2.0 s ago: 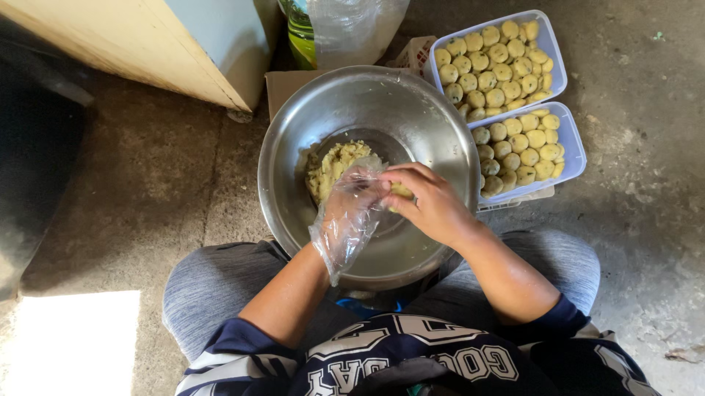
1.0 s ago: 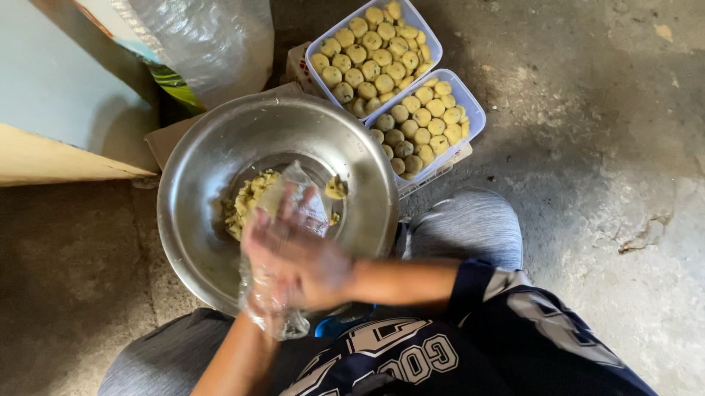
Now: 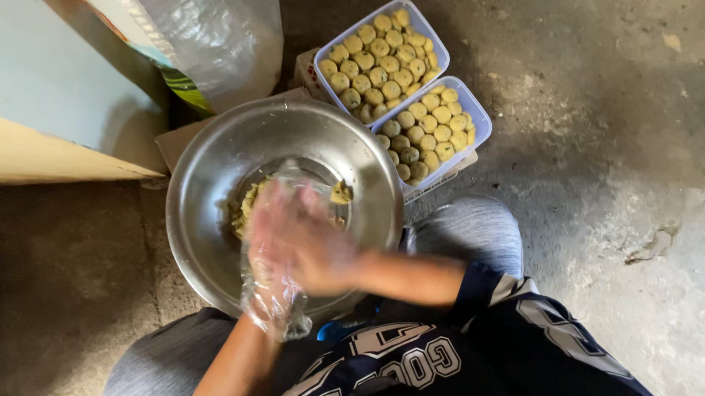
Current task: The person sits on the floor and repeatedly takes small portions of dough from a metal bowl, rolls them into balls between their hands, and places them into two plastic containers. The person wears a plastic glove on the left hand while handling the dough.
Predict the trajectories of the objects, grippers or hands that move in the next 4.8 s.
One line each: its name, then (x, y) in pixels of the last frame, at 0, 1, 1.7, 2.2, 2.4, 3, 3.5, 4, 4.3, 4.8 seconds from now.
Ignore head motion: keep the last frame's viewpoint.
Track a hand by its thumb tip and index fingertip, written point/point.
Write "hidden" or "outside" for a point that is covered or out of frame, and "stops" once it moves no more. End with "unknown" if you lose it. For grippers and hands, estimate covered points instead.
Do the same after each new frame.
yellow dough ball: hidden (281, 241) (465, 115) (468, 121) stops
yellow dough ball: hidden hidden hidden hidden hidden (319, 202) (322, 211) (353, 178) (341, 188) (323, 205)
left hand: (268, 218)/(291, 185) (225, 207)/(271, 164) (236, 212)/(265, 187) (239, 208)/(266, 188) (241, 207)/(268, 185) (305, 210)/(294, 192) (303, 210)/(299, 205) (311, 220)/(312, 203) (313, 227)/(306, 196) (309, 213)/(310, 208)
right hand: (267, 272)/(238, 240) (289, 241)/(277, 222) (455, 110)/(456, 100) (435, 96)/(439, 88) (360, 176)/(359, 151) (319, 218)/(313, 195) (319, 218)/(303, 197) (346, 153)/(331, 164) (355, 151)/(342, 164) (331, 180)/(316, 199)

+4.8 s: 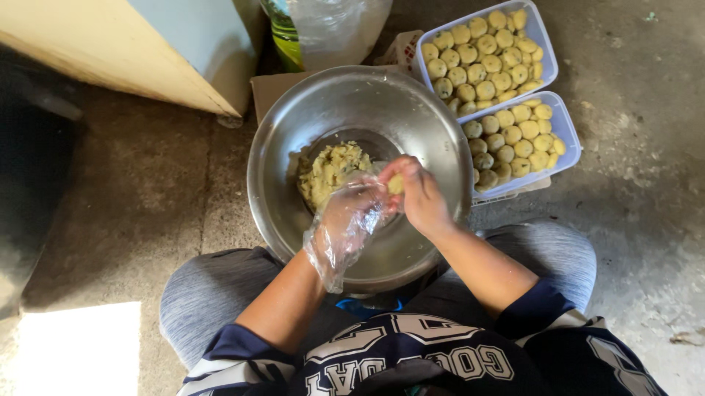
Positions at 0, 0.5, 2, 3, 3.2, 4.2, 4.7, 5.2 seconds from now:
yellow dough ball: (397, 184) (416, 166) hidden (357, 209) (348, 218) (494, 155) (550, 131) (550, 131)
left hand: (381, 188)/(382, 183) (371, 187)/(369, 181) (360, 183)/(383, 163) (319, 163)/(365, 139) (315, 161)/(353, 139) (308, 159)/(336, 143) (307, 164)/(328, 150) (325, 166)/(338, 153)
right hand: (413, 161)/(390, 176) (397, 171)/(392, 160) (341, 215)/(342, 169) (363, 214)/(359, 187) (371, 227)/(351, 210) (530, 101)/(543, 91) (372, 214)/(367, 173) (390, 172)/(389, 164)

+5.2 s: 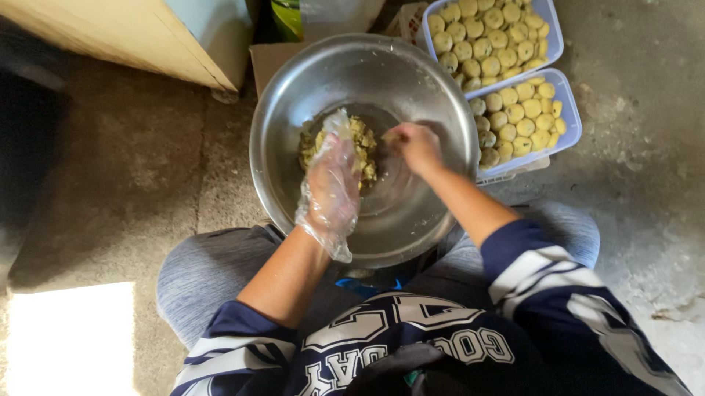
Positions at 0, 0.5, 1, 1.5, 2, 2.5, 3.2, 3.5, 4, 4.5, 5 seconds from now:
yellow dough ball: (391, 139) (389, 159) (434, 125) (417, 136) (431, 134) hidden hidden hidden hidden (371, 182) (408, 160)
left hand: (330, 138)/(342, 126) (361, 139)/(392, 129) (345, 127)/(377, 118) (336, 135)/(367, 126) (341, 142)/(371, 133) (359, 158)/(381, 136) (350, 160)/(375, 128) (353, 159)/(377, 132) (334, 192)/(347, 154) (327, 134)/(378, 114) (325, 135)/(356, 120)
right hand: (393, 149)/(392, 142) (389, 155)/(394, 134) (446, 87)/(429, 111) (433, 118)/(414, 118) (452, 101)/(425, 118) (367, 182)/(361, 158) (340, 215)/(331, 168) (341, 214)/(335, 163) (344, 220)/(330, 172) (372, 180)/(366, 154) (420, 169)/(413, 150)

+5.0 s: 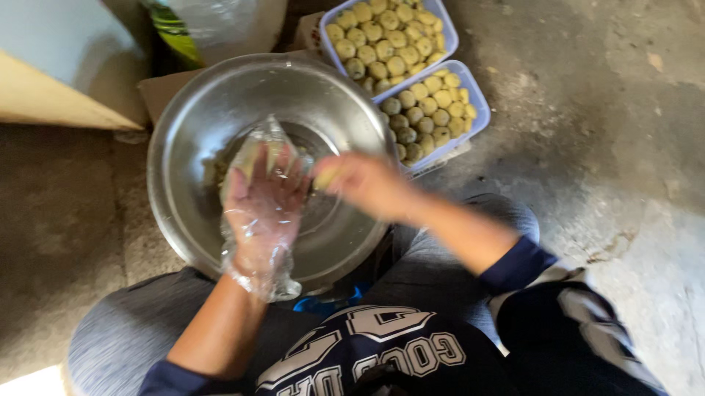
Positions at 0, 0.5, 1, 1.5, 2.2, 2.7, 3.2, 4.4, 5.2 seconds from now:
yellow dough ball: (325, 176) (458, 127) stops
yellow dough ball: hidden hidden hidden hidden (301, 174) (326, 154) (355, 130) hidden hidden
left hand: (232, 167)/(268, 143) (232, 164)/(266, 143) (205, 165)/(238, 136) (177, 176)/(218, 146) (272, 168)/(287, 154) (264, 168)/(302, 157) (260, 166)/(295, 156) (262, 180)/(304, 161) (271, 184)/(291, 156)
right hand: (343, 180)/(332, 162) (452, 124)/(460, 109) (378, 123)/(384, 100) (305, 181)/(283, 154) (309, 171)/(310, 160) (322, 129)/(316, 121) (368, 81)/(344, 125) (287, 198)/(280, 189) (267, 259)/(244, 208)

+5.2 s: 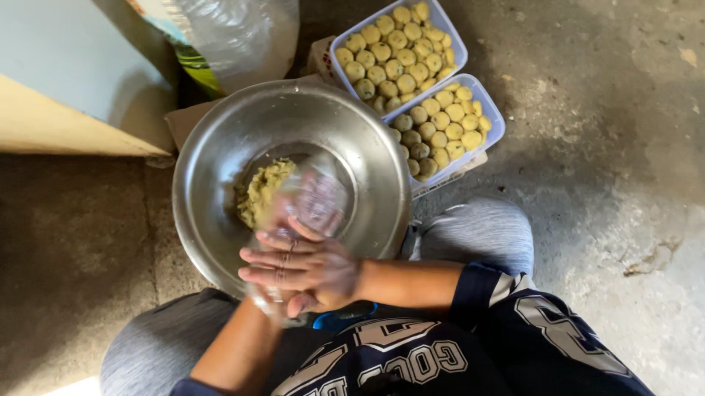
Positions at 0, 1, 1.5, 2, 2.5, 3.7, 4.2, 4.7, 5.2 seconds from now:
yellow dough ball: hidden (306, 237) (288, 232) (448, 97) hidden hidden hidden hidden hidden
yellow dough ball: hidden hidden hidden hidden hidden (324, 177) (318, 198) (327, 176) hidden
left hand: (284, 205)/(304, 178) (256, 212)/(282, 169) (232, 189)/(270, 153) (246, 192)/(281, 167) (243, 187)/(277, 167) (281, 198)/(291, 182) (303, 190)/(312, 187) (290, 187)/(296, 180) (302, 199)/(306, 176)
right hand: (281, 279)/(257, 232) (297, 260)/(264, 214) (296, 238)/(291, 214) (433, 122)/(429, 107) (454, 120)/(462, 101) (330, 173)/(317, 171) (321, 212)/(308, 180) (328, 178)/(314, 165) (348, 148)/(340, 161)

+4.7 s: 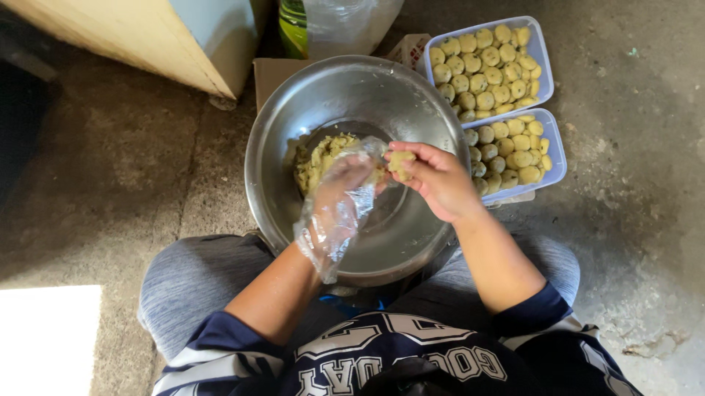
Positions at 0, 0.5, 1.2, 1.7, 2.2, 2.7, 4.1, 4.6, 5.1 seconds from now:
yellow dough ball: (400, 164) hidden hidden hidden hidden hidden (518, 139) hidden hidden
left hand: (362, 164)/(367, 158) (362, 179)/(369, 159) (357, 170)/(390, 173) (360, 168)/(396, 161) (361, 173)/(393, 162) (356, 196)/(368, 158) (325, 146)/(358, 138) (294, 136)/(332, 119) (273, 138)/(317, 117)
right hand: (402, 167)/(389, 149) (429, 143)/(414, 154) (428, 149)/(411, 179) (342, 216)/(345, 168) (342, 234)/(330, 192) (345, 232)/(338, 179) (513, 133)/(528, 122) (410, 202)/(402, 187) (364, 173)/(358, 167)

